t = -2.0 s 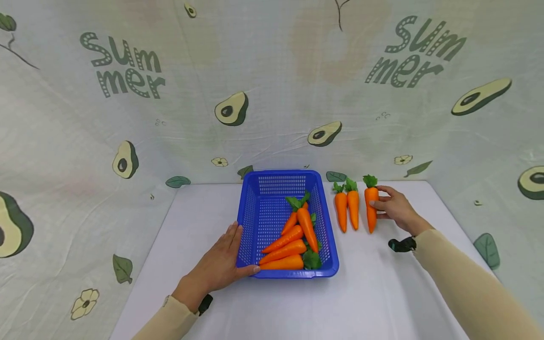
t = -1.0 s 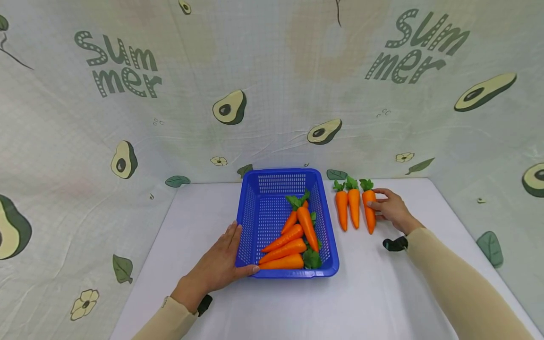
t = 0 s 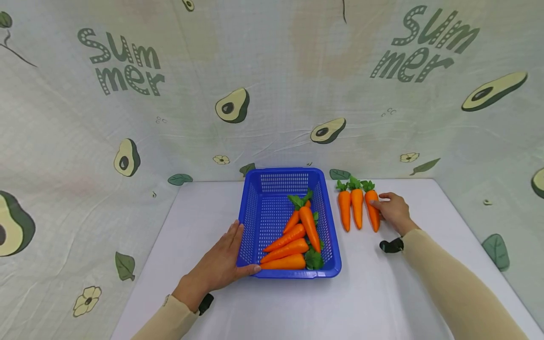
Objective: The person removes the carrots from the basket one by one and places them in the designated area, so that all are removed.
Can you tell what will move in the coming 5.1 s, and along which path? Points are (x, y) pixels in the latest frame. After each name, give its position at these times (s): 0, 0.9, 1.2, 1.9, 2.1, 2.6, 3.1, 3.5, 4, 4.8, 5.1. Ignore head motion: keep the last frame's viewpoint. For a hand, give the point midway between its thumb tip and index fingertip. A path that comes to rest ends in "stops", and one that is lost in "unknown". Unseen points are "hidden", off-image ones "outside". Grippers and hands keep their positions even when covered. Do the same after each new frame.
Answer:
orange toy carrot with green leaves: (293, 221) (293, 221) (293, 221) (293, 221) (293, 221) (293, 221) (293, 221) (293, 221) (274, 224) (280, 208) (275, 207)
orange toy carrot with green leaves: (309, 226) (309, 226) (309, 226) (309, 226) (309, 226) (309, 226) (309, 226) (309, 226) (294, 227) (287, 223) (287, 223)
right hand: (382, 201) (384, 201) (384, 202) (383, 200) (382, 196) (340, 176) (287, 183) (291, 187) (276, 198) (286, 206) (287, 200)

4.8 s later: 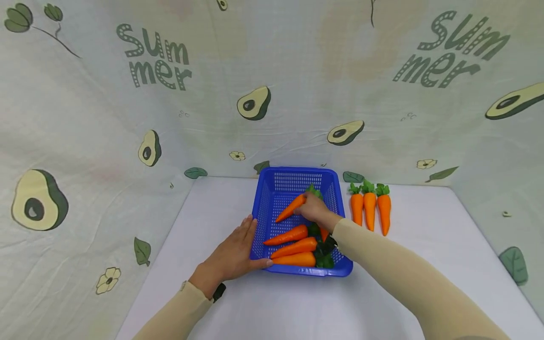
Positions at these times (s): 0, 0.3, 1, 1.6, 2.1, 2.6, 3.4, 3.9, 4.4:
orange toy carrot with green leaves: (292, 207) (288, 206) (272, 206) (268, 210) (271, 206) (276, 202) (284, 200) (290, 199) (302, 196)
right hand: (299, 204) (301, 199) (281, 201) (268, 202) (270, 197) (276, 192) (285, 189) (292, 187) (305, 183)

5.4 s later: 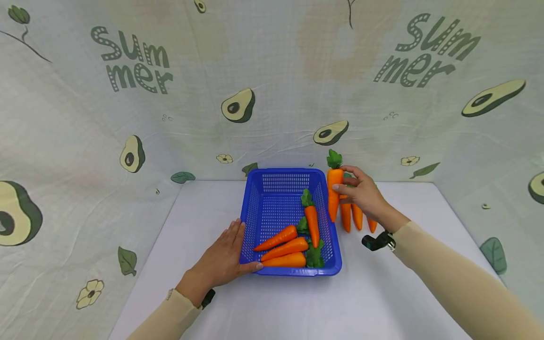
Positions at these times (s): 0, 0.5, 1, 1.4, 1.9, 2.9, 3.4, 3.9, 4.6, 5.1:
orange toy carrot with green leaves: (334, 190) (361, 194) (386, 200) (390, 206) stops
right hand: (340, 177) (366, 179) (391, 187) (396, 196) (394, 199) stops

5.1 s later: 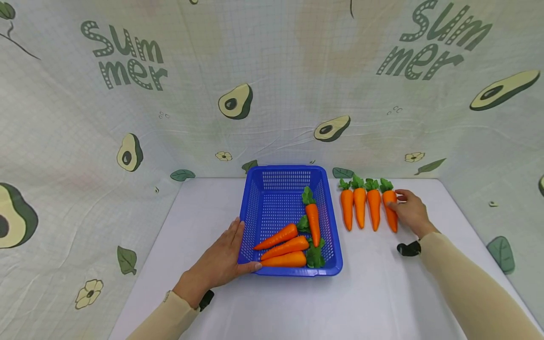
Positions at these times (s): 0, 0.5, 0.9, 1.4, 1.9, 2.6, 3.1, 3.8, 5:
orange toy carrot with green leaves: (288, 247) (288, 247) (288, 247) (288, 247) (288, 247) (288, 247) (288, 247) (288, 247) (273, 249)
right hand: (400, 199) (403, 201) (401, 202) (395, 195) (357, 181) (290, 198) (275, 210) (290, 203) (289, 263)

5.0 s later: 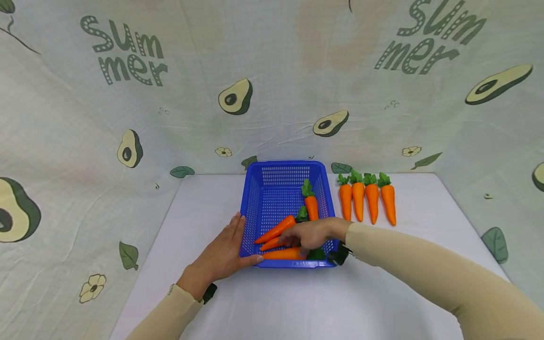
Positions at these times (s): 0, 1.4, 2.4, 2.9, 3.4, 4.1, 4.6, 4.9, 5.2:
orange toy carrot with green leaves: (279, 229) (279, 229) (262, 212) (263, 211) (262, 211) (258, 209) (263, 204) (266, 202) (270, 201)
orange toy carrot with green leaves: (274, 243) (275, 221) (277, 234) stops
orange toy carrot with green leaves: (287, 254) (281, 239) (285, 244) stops
right hand: (290, 256) (284, 221) (269, 201) (267, 204) (264, 204) (259, 198) (264, 193) (267, 191) (272, 188)

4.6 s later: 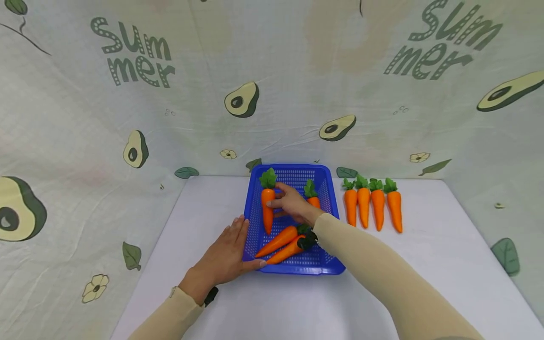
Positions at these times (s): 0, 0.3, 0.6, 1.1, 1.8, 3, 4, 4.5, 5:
orange toy carrot with green leaves: (268, 208) (271, 206) (275, 205) (290, 200) (324, 194) (366, 231) (360, 251) stops
right hand: (268, 196) (272, 194) (276, 192) (292, 186) (327, 179) (373, 216) (364, 237) stops

